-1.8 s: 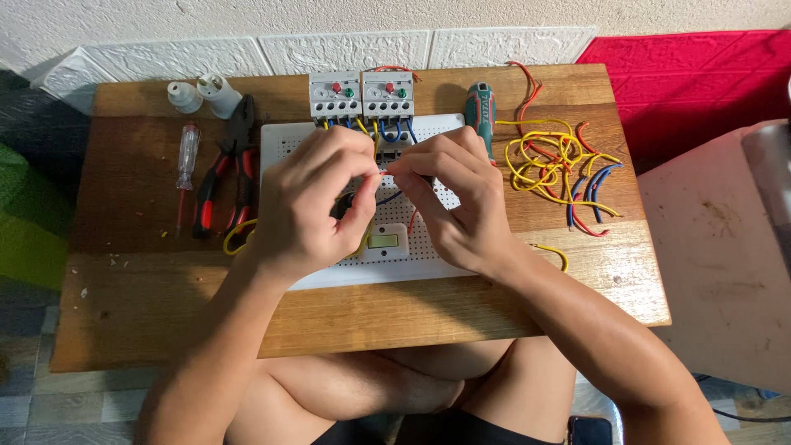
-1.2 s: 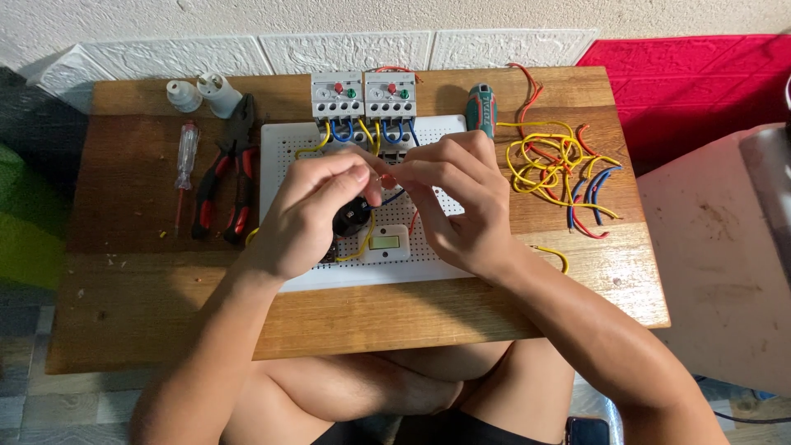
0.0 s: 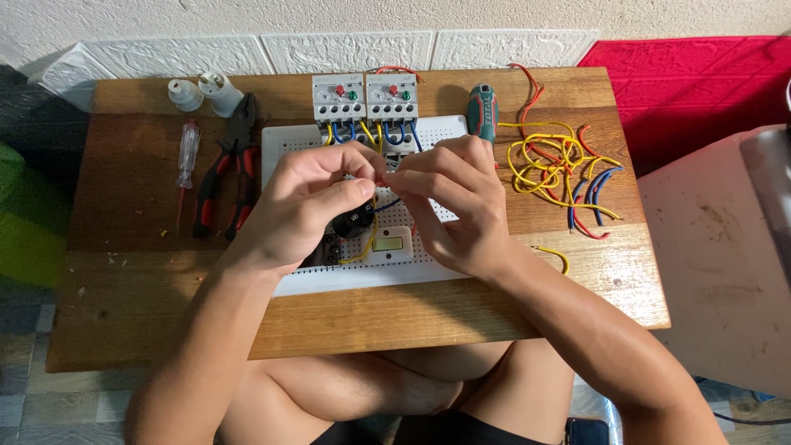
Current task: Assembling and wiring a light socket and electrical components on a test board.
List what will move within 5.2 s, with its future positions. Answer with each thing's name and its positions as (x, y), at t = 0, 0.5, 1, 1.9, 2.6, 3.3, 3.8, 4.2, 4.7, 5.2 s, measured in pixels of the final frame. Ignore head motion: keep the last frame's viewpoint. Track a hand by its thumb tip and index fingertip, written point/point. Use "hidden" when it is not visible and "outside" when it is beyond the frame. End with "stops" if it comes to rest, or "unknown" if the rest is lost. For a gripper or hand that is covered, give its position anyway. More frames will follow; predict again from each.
black round light socket: (353, 219) (353, 219) (353, 219) (353, 219) (353, 219) (353, 219) (353, 219) (350, 213) (358, 207) (364, 199)
left hand: (369, 189)/(372, 202) (377, 185)/(369, 201) (375, 178)/(373, 187) (377, 184)/(370, 203) (373, 177)/(360, 191) (380, 170)/(367, 182) (351, 245)/(331, 194) (354, 223)/(364, 194) (359, 226)/(377, 189) (355, 225)/(369, 181)
right hand: (402, 182)/(385, 189) (389, 185)/(385, 186) (391, 181)/(388, 182) (392, 183)/(387, 186) (387, 190)/(387, 188) (388, 183)/(390, 178) (390, 179)/(392, 172) (389, 184)/(379, 180) (393, 187)/(388, 188) (393, 185)/(393, 186)

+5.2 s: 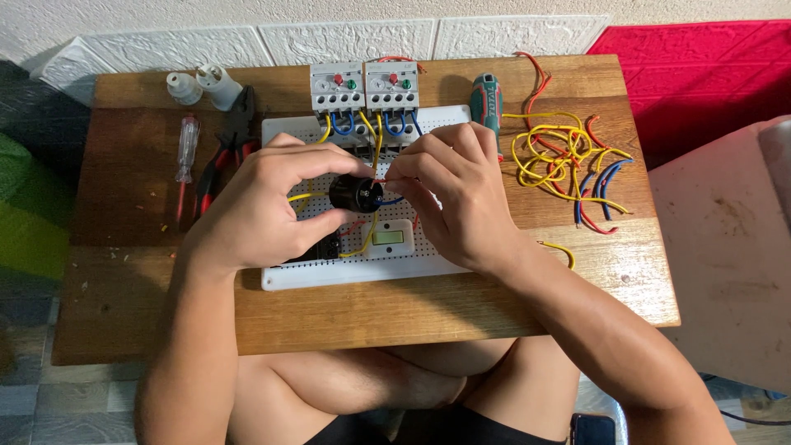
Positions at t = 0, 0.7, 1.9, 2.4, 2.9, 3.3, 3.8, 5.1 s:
left hand: (354, 219)/(368, 174) (358, 218)/(373, 179) (360, 222)/(369, 178) (351, 210)/(373, 186) (345, 200)/(374, 177) (346, 202)/(372, 171) (352, 208)/(378, 174) (356, 215)/(381, 185)
right hand: (391, 178)/(391, 179) (390, 182)/(388, 185) (394, 178)/(389, 181) (392, 182)/(387, 187) (391, 184)/(386, 187) (395, 187)/(385, 189) (399, 185)/(385, 186) (401, 184)/(373, 175)

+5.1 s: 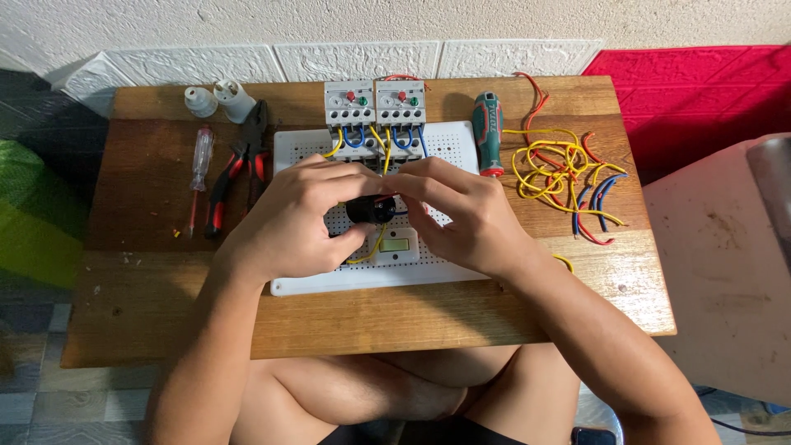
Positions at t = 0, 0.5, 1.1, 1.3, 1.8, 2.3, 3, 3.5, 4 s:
green-handled screwdriver: (489, 143) (489, 143) (489, 143) (489, 143) (489, 143) (592, 110) hidden hidden hidden
short red wire: (387, 198) (390, 197) (399, 186) (399, 186) (399, 186) (399, 186) hidden hidden hidden
left hand: (365, 222)/(390, 194) (370, 228)/(389, 192) (375, 239)/(395, 201) (373, 237)/(397, 198) (365, 235)/(393, 202) (368, 234)/(394, 193) (369, 227)/(390, 197) stops
right hand: (409, 193)/(384, 184) (408, 183)/(401, 173) (417, 169)/(416, 152) (532, 75)/(539, 67) (468, 132)/(496, 91) (668, 74)/outside unknown

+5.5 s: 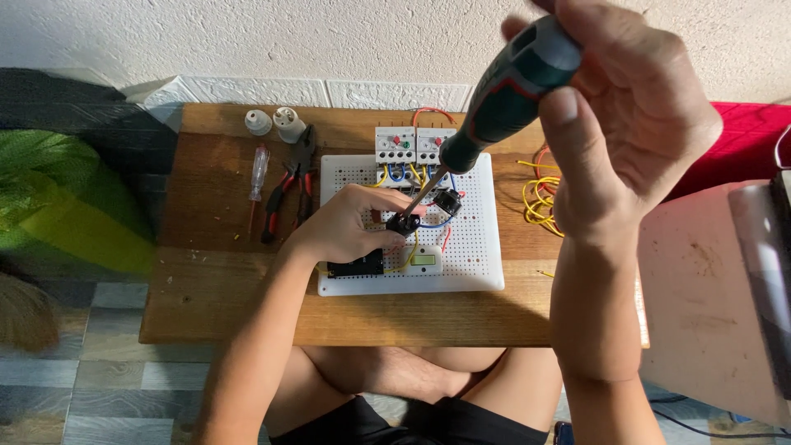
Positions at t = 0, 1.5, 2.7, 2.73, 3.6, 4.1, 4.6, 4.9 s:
green-handled screwdriver: (492, 116) (475, 135) (480, 134) (481, 134) (494, 136) (486, 148) (481, 151) (487, 149)
right hand: (557, 91)/(583, 4) (514, 141)/(550, 38) (549, 125)/(548, 38) (546, 126)/(548, 37) (481, 179)/(560, 55) (517, 180)/(544, 60) (532, 165)/(531, 87) (493, 177)/(537, 81)

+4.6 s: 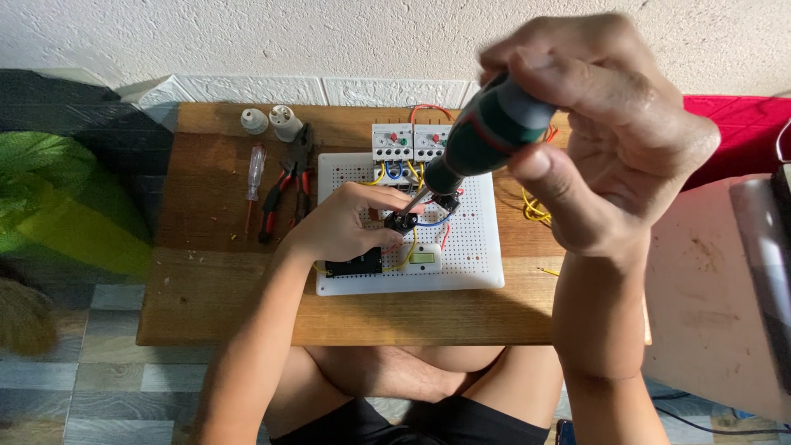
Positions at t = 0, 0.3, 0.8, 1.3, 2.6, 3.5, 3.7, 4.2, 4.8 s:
right hand: (530, 157)/(528, 76) (490, 171)/(535, 71) (501, 172)/(538, 85) (498, 192)/(539, 103) (526, 162)/(521, 104) (533, 142)/(525, 96) (502, 173)/(542, 74) (515, 175)/(550, 74) (571, 118)/(538, 62)

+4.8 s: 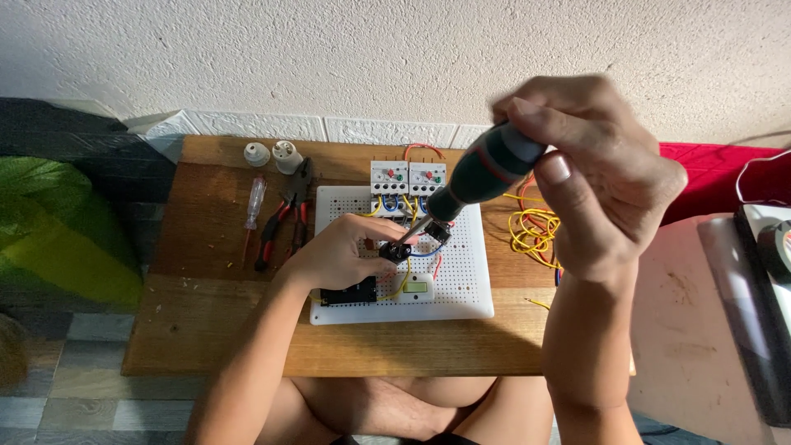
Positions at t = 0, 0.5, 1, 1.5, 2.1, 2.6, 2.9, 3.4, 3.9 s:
right hand: (549, 163)/(521, 117) (545, 172)/(516, 123) (541, 174)/(509, 132) (541, 182)/(527, 144) (530, 191)/(518, 137) (492, 187)/(556, 80) (500, 184)/(513, 107) (502, 181)/(502, 108) (502, 187)/(516, 107)

